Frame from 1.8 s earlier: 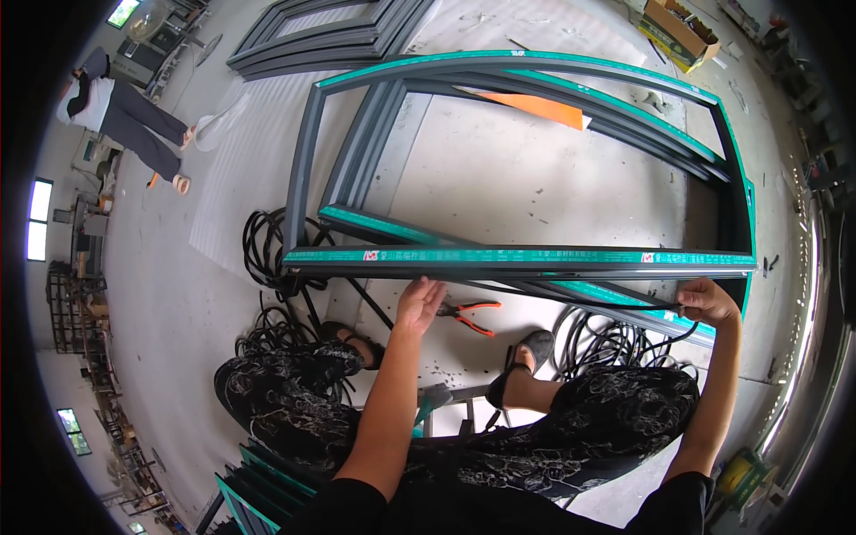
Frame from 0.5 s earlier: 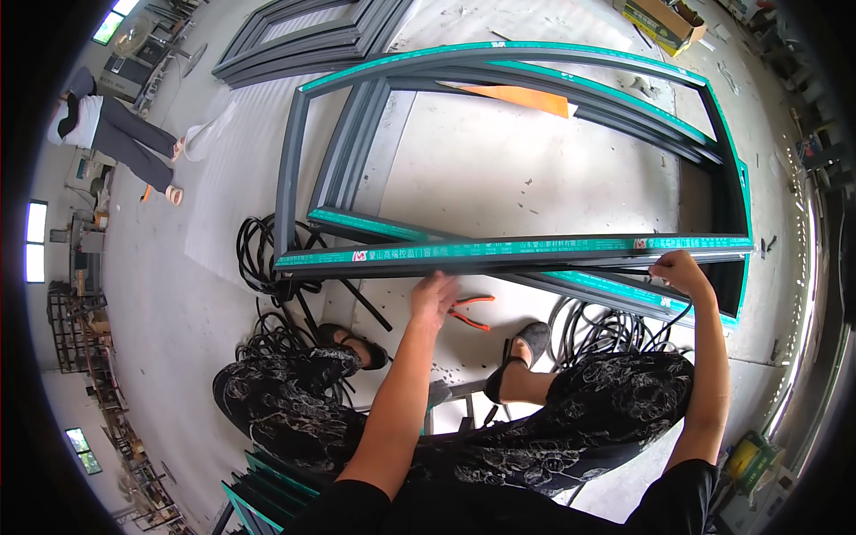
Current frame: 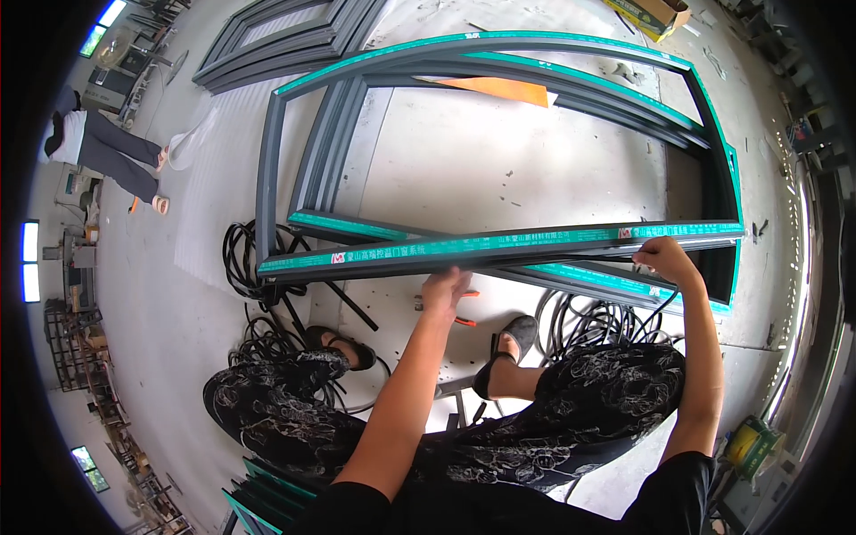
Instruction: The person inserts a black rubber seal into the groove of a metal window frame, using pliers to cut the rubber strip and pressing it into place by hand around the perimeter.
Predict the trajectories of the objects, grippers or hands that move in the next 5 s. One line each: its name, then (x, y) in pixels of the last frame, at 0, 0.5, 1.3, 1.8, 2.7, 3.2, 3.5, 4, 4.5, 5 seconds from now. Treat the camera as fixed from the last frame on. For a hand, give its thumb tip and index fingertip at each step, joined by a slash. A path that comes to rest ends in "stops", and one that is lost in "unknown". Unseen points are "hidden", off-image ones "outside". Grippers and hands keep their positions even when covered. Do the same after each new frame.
left hand: (458, 267)/(457, 271) (476, 270)/(472, 268) (516, 292)/(513, 272) (509, 295)/(513, 275) (456, 294)/(462, 277) (546, 291)/(553, 272) (548, 291)/(556, 274) (535, 287)/(543, 275) (467, 294)/(474, 283) (398, 259)/(394, 245)
right hand: (637, 258)/(641, 263) (640, 255)/(644, 260) (645, 266)/(648, 264) (641, 254)/(645, 249) (640, 258)/(644, 252) (636, 259)/(640, 254) (636, 260)/(641, 257) (636, 259)/(640, 256) (645, 267)/(646, 260) (623, 222)/(634, 224)

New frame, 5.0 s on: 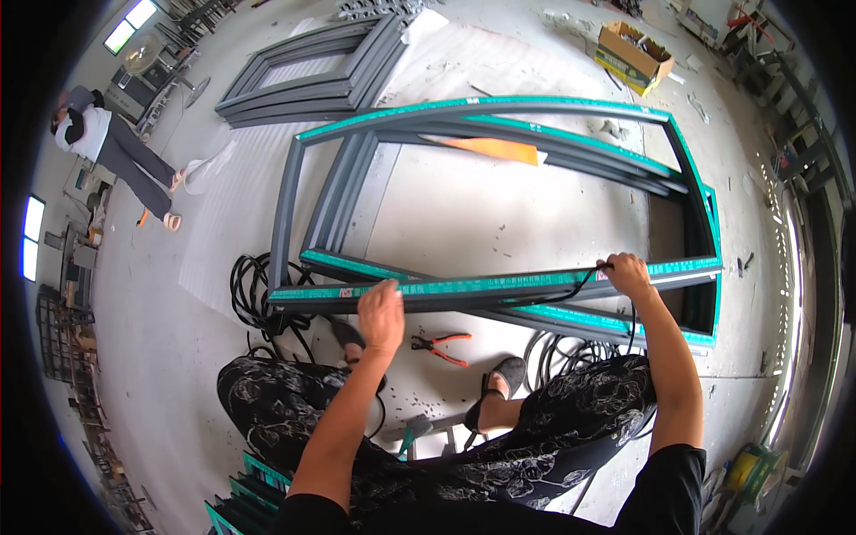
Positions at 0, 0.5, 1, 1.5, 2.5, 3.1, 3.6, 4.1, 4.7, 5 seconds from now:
gray metal window frame with green tape: (495, 198) (479, 229) (483, 209) (506, 207) (516, 204) (510, 206) (532, 211) stops
black rubber seal strip: (578, 288) (558, 353) (557, 348) (567, 345) (551, 335) (533, 323) (656, 401) (629, 422) stops
left hand: (397, 296)/(394, 284) (403, 288)/(396, 304) (410, 248)/(403, 265) (415, 256)/(409, 271) (425, 201)/(414, 218) (442, 288)/(447, 287) (463, 282)/(470, 285) (454, 262)/(455, 275) (457, 268)/(460, 279) (471, 280)/(471, 286)
right hand: (600, 266)/(611, 268) (576, 352)/(589, 345) (577, 348)/(590, 345) (587, 347)/(603, 340) (556, 336)/(569, 343) (533, 318)/(533, 302) (695, 452)/(710, 431) (662, 458)/(668, 449) (661, 452)/(664, 443) (656, 453)/(658, 445)

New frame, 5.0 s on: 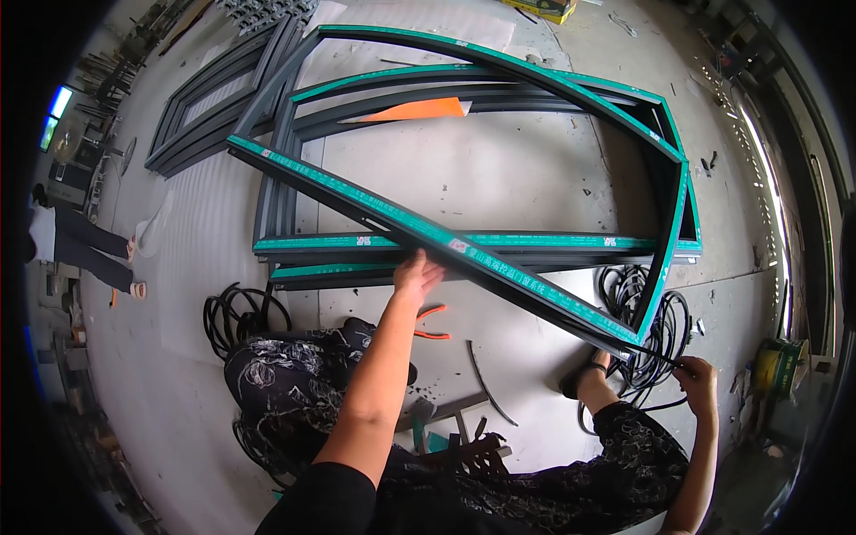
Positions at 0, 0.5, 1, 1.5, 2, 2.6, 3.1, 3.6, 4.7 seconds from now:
black rubber seal strip: (642, 350) (640, 357) (637, 361) (640, 358) (639, 360) (640, 353) (642, 353) (631, 362) (628, 361)
left hand: (426, 247)/(428, 254) (450, 260)/(448, 266) (478, 276)/(472, 280) (499, 292)/(498, 292) (521, 302)/(517, 299) (478, 279)/(474, 278) (396, 237)/(410, 251) (548, 316)/(545, 321) (537, 313)/(533, 314)
right hand: (678, 375)/(677, 365) (666, 381)/(668, 370) (659, 384)/(661, 372) (661, 383)/(662, 370) (658, 382)/(659, 371) (658, 376)/(660, 367) (656, 375)/(659, 366) (644, 385)/(645, 376) (643, 382)/(643, 370)

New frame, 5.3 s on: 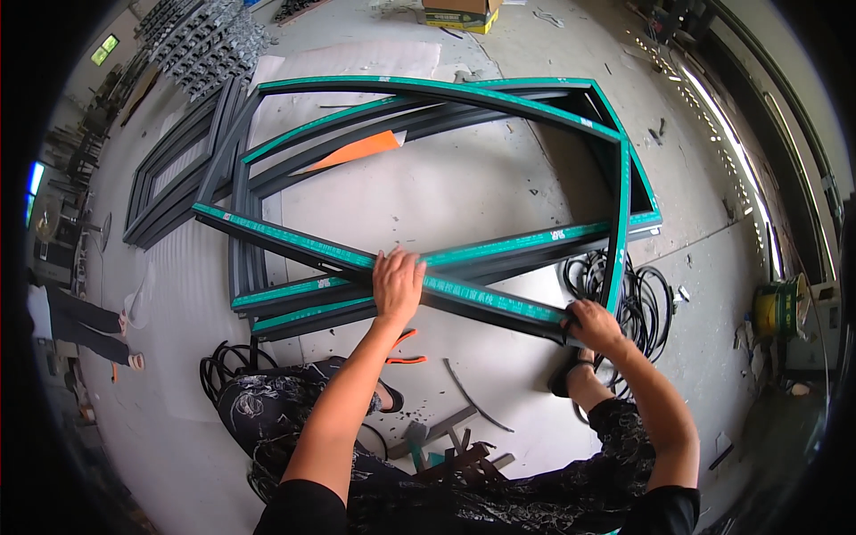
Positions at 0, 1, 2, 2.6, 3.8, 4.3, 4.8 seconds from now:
gray metal window frame with green tape: (421, 190) (425, 185) (395, 189) stops
black rubber seal strip: (564, 328) (477, 382) (447, 410) (446, 411) (409, 407) stops
left hand: (423, 262)/(416, 259) (346, 272)/(348, 277) (394, 336)/(401, 340) (407, 355)/(413, 353) (387, 352)/(394, 351) (394, 359)/(398, 360) (395, 360)/(397, 360)
right hand: (567, 324)/(572, 311) (420, 340)/(437, 345) (470, 433)/(457, 413) (458, 427)/(453, 417) (410, 424)/(409, 426) (407, 422)/(406, 426) (407, 418)/(405, 421)

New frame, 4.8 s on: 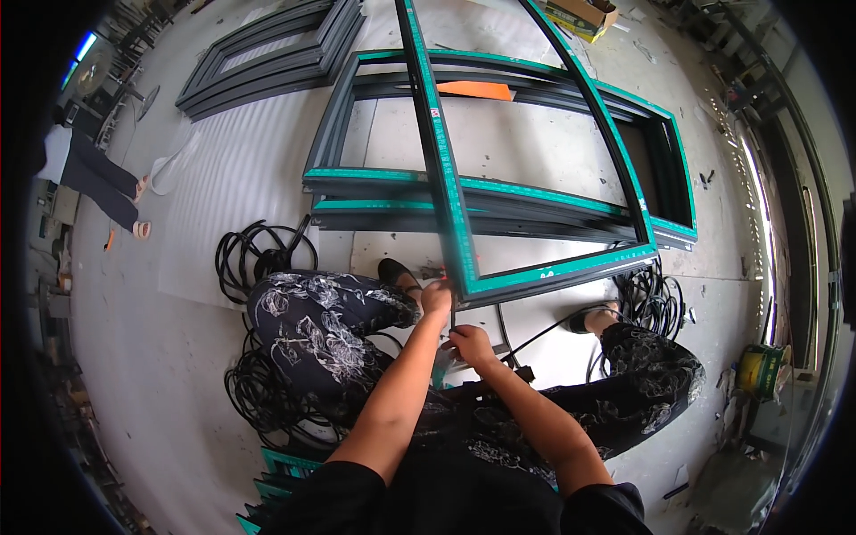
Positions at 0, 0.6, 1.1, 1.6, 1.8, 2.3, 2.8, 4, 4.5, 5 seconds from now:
black rubber seal strip: (453, 321) (469, 352) (478, 360) (482, 365) (485, 362) (486, 356) (484, 356) (480, 338) (480, 330) (489, 354)
orange-handled pliers: (436, 268) (436, 268) (436, 268) (488, 284) (514, 313) (492, 327) (486, 323) (482, 319) (489, 318) (546, 334)
left hand: (452, 279)/(452, 280) (454, 318)/(459, 323) (454, 335)/(459, 341) (455, 332)/(455, 335) (460, 324)/(463, 327) stops
right hand: (453, 334)/(448, 338) (483, 329)/(482, 331) (465, 295)/(459, 276) (492, 313)/(496, 306) (528, 334)/(532, 328) (517, 355)/(510, 345) (511, 345)/(501, 330) (501, 335)/(495, 325) (494, 331)/(498, 324) (547, 351)/(558, 340)

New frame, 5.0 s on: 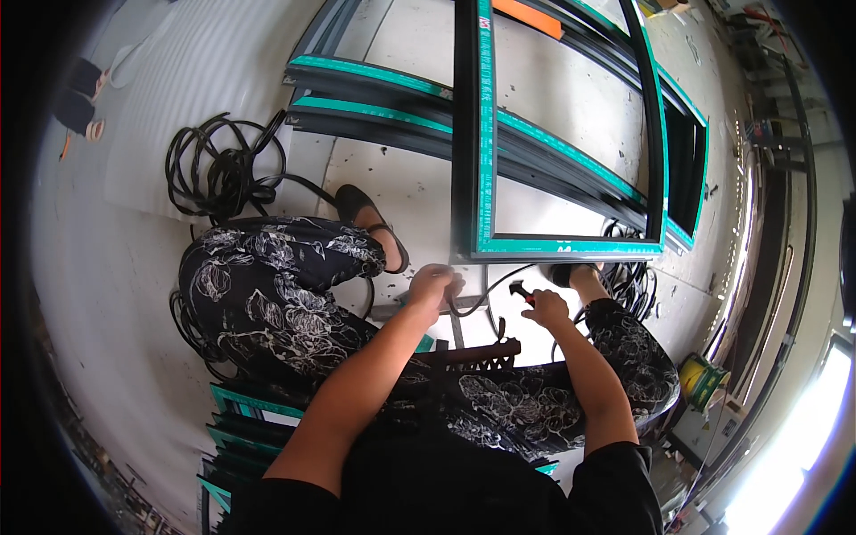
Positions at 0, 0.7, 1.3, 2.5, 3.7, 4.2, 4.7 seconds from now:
gray metal window frame with green tape: (564, 80) (564, 80) (564, 80) (564, 80) (511, 66) stops
black rubber seal strip: (468, 312) (454, 268) (456, 267) (460, 267) (557, 276) (560, 269) (562, 266)
left hand: (449, 273)/(449, 271) (435, 246)/(438, 240) (442, 244)/(443, 245) (449, 265)/(448, 264) (340, 195)/(342, 200) (365, 201)/(366, 205) (386, 210)/(380, 215)
right hand: (522, 313)/(535, 303) (466, 280)/(474, 275) (467, 278)/(471, 273) (468, 270)/(473, 270) (625, 295)/(627, 296) (625, 287)/(624, 287) (619, 283)/(621, 278)

